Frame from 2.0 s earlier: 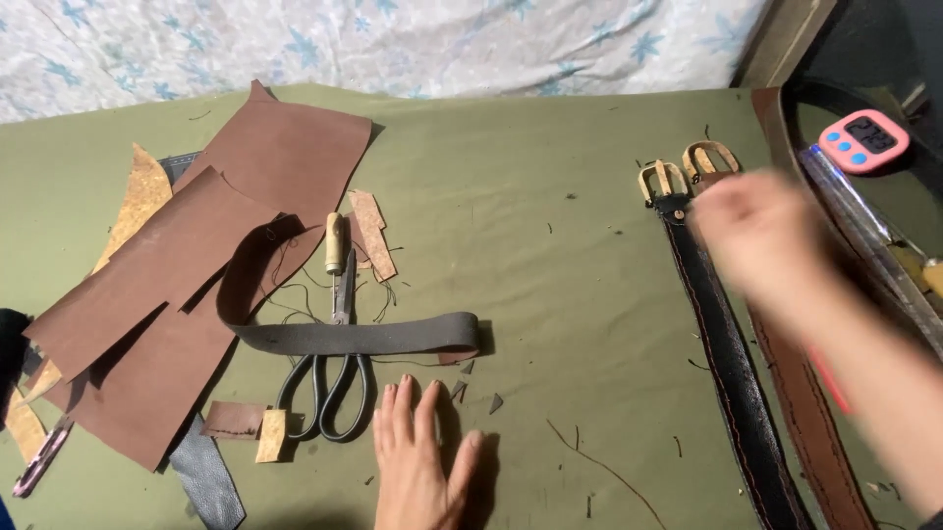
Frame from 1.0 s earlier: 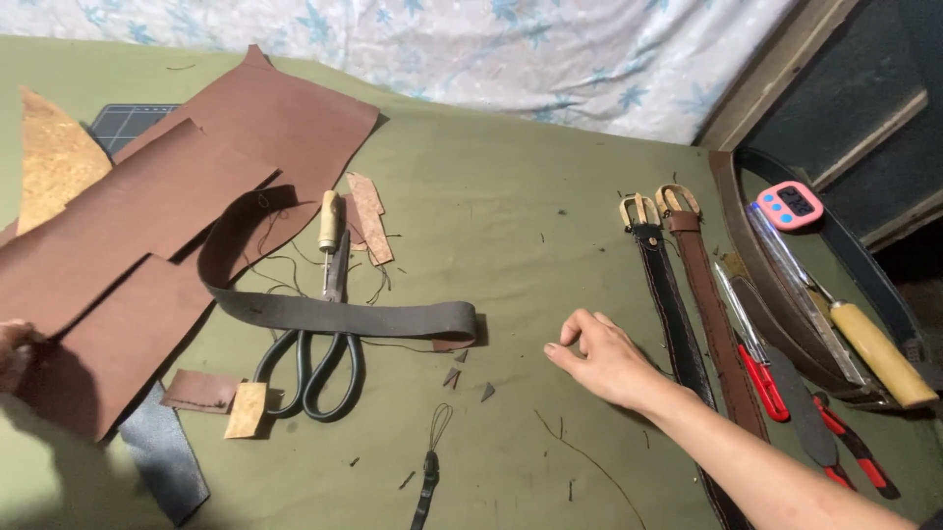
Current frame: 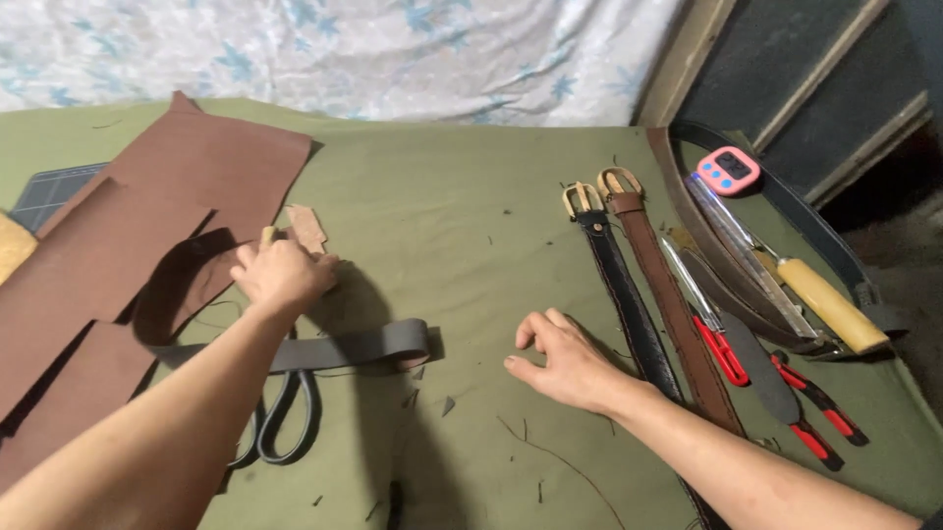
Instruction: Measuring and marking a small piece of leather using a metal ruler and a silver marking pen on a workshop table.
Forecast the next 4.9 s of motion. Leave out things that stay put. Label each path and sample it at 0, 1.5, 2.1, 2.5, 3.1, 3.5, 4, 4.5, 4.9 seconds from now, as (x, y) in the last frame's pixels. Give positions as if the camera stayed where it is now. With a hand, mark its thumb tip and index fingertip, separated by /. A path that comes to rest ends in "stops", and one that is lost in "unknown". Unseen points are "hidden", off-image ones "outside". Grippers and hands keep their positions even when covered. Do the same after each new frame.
small tan leather strip: (306, 230) (123, 168) (414, 287) (436, 272) (447, 270) (452, 293) stops
transparent ruler: (751, 258) (751, 258) (751, 258) (751, 258) (751, 258) (751, 258) (741, 251) (767, 251) (609, 241)
dark curled leather strap: (302, 353) (302, 353) (302, 353) (302, 353) (302, 353) (302, 353) (302, 353) (302, 353) (241, 365)
left hand: (331, 258)/(307, 262) (167, 198)/(146, 183) (412, 304)/(402, 285) (444, 312)/(437, 295) (459, 317)/(456, 308) (481, 347)/(458, 314) (464, 381)/(473, 367) (436, 392)/(446, 378) (418, 366)/(425, 324)
right hand: (514, 367)/(526, 352) (530, 348)/(526, 338) (447, 328)/(444, 328) (464, 323)/(466, 321) (531, 338)/(528, 329) (803, 282)/(792, 278) (758, 297)/(796, 303) (774, 298)/(787, 286) (611, 307)/(615, 283)

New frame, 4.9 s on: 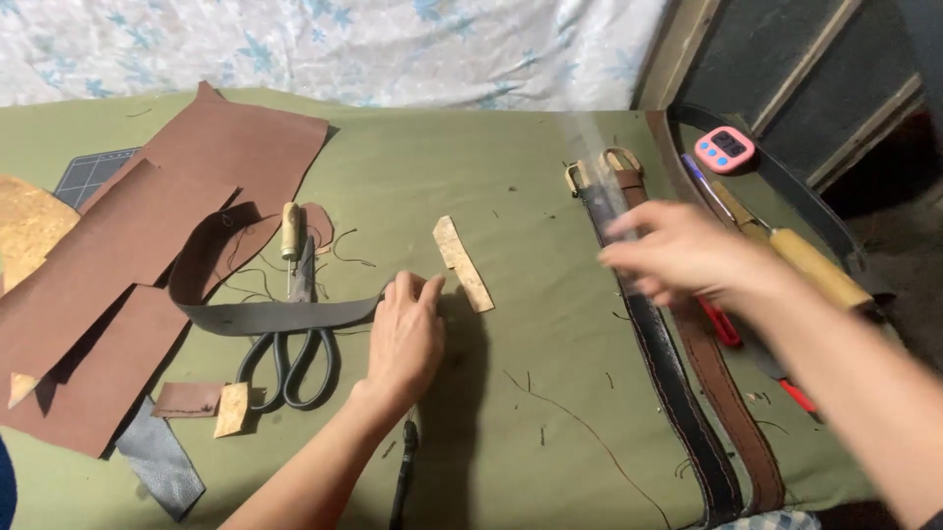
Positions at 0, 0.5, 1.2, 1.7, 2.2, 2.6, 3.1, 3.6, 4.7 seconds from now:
small tan leather strip: (461, 264) (461, 264) (461, 264) (460, 255) (460, 245) (440, 187) (435, 185) (452, 177) (455, 182)
transparent ruler: (606, 199) (493, 202) (482, 195) (489, 196) (500, 192) (524, 149) (481, 131) (472, 125) (465, 125)
dark curled leather strap: (273, 317) (239, 314) (221, 268) stops
left hand: (431, 322)/(437, 285) (393, 298)/(387, 274) (402, 285)/(388, 270) (464, 294)/(448, 303) (471, 293)/(465, 279) (454, 253)/(447, 232) (444, 249)/(442, 223) (453, 248)/(456, 216) (448, 257)/(458, 222)
right hand: (608, 259)/(613, 241) (521, 310)/(534, 278) (515, 311)/(526, 274) (518, 312)/(527, 275) (528, 304)/(537, 280) (519, 262)/(516, 241) (493, 220)/(485, 194) (491, 222)/(482, 199) (484, 226)/(475, 206)

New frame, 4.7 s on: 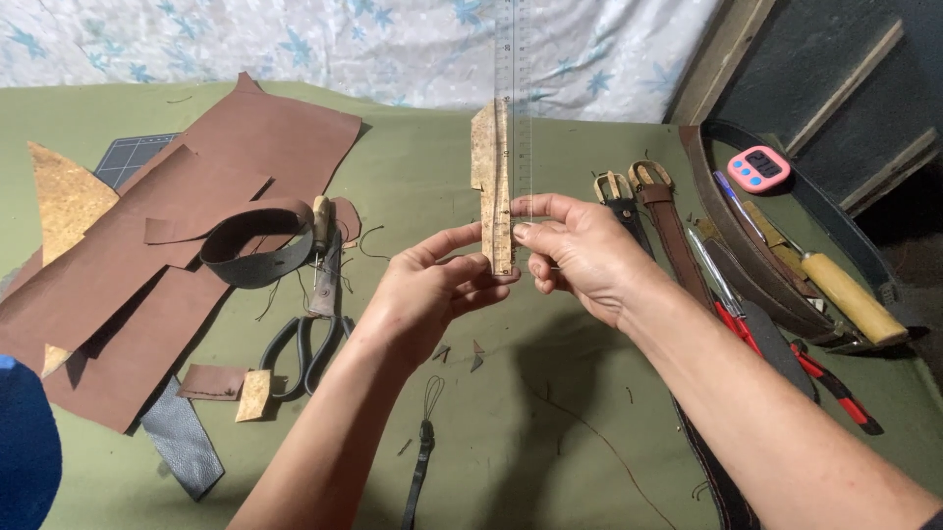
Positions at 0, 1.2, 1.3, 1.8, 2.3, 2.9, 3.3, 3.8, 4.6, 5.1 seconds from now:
small tan leather strip: (491, 187) (492, 200) (492, 202) (502, 267) (501, 276) stops
transparent ruler: (513, 132) (501, 147) (498, 147) (512, 227) (504, 238) (504, 238) (505, 239) (505, 237) (505, 234) (512, 233)
left hand: (483, 261)/(493, 227) (489, 270)/(496, 238) (488, 272)/(495, 240) (499, 311)/(496, 295) (505, 320)/(494, 309) (507, 346)/(505, 325) (506, 341)/(507, 319) (506, 339)/(500, 312) stops
right hand: (518, 232)/(510, 212) (518, 243)/(509, 219) (516, 244)/(508, 220) (518, 291)/(516, 274) (521, 304)/(528, 275) (527, 339)/(536, 299) (524, 340)/(532, 305) (519, 342)/(530, 304) (529, 314)/(532, 311) (532, 317)/(535, 318)

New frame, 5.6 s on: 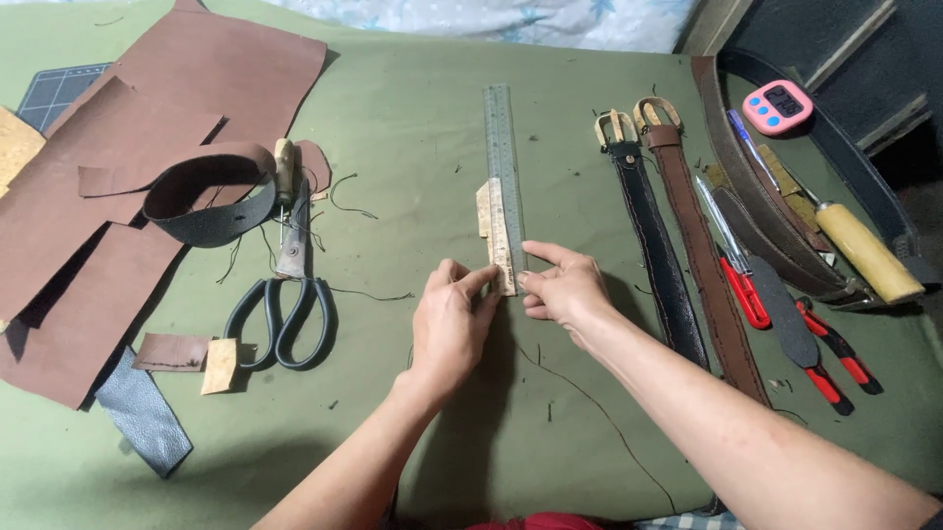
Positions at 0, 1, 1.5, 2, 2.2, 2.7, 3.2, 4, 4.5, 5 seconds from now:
right hand: (522, 276)/(529, 253) (523, 275)/(525, 248) (525, 275)/(527, 248) (527, 276)/(526, 249) (527, 276)/(525, 248) (527, 277)/(526, 248) (528, 276)/(527, 248) (526, 279)/(525, 249) (524, 290)/(505, 270) (526, 303)/(515, 265)

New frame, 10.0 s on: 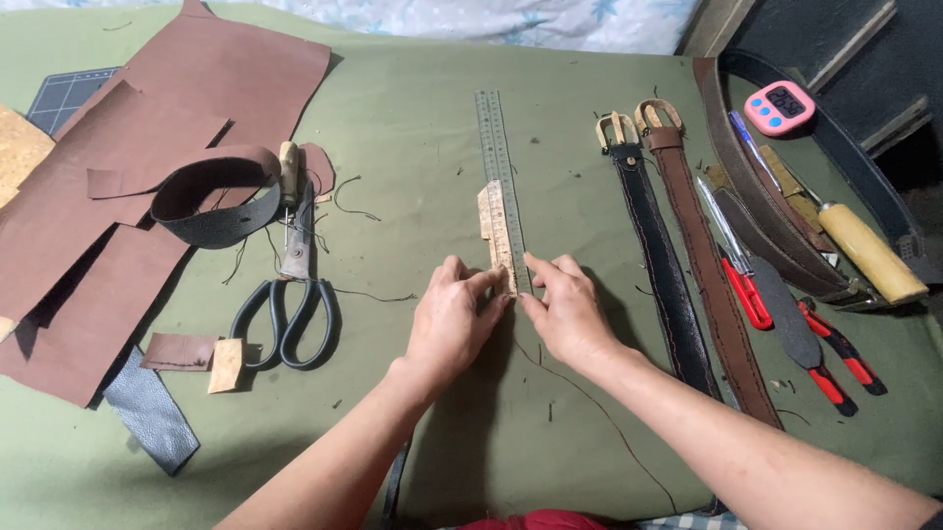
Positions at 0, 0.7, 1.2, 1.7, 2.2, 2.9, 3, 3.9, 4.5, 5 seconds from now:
silver marking pen: (723, 225) (723, 225) (723, 225) (723, 225) (723, 225) (723, 225) (723, 225) (726, 219) (526, 195) (508, 201)
left hand: (505, 301)/(500, 279) (505, 301)/(500, 273) (506, 302)/(501, 276) (471, 300)/(466, 264) (504, 322)/(507, 289) (516, 319)/(509, 318) (516, 321)/(509, 317) (514, 325)/(511, 306) (537, 324)/(513, 294) (541, 328)/(514, 290)
right hand: (527, 300)/(529, 262) (527, 300)/(528, 262) (526, 302)/(520, 257) (523, 301)/(506, 275) (528, 300)/(507, 272) (728, 220)/(745, 226) (721, 236)/(747, 235) (717, 236)/(744, 230) (516, 211)/(509, 212) (508, 207)/(499, 202)

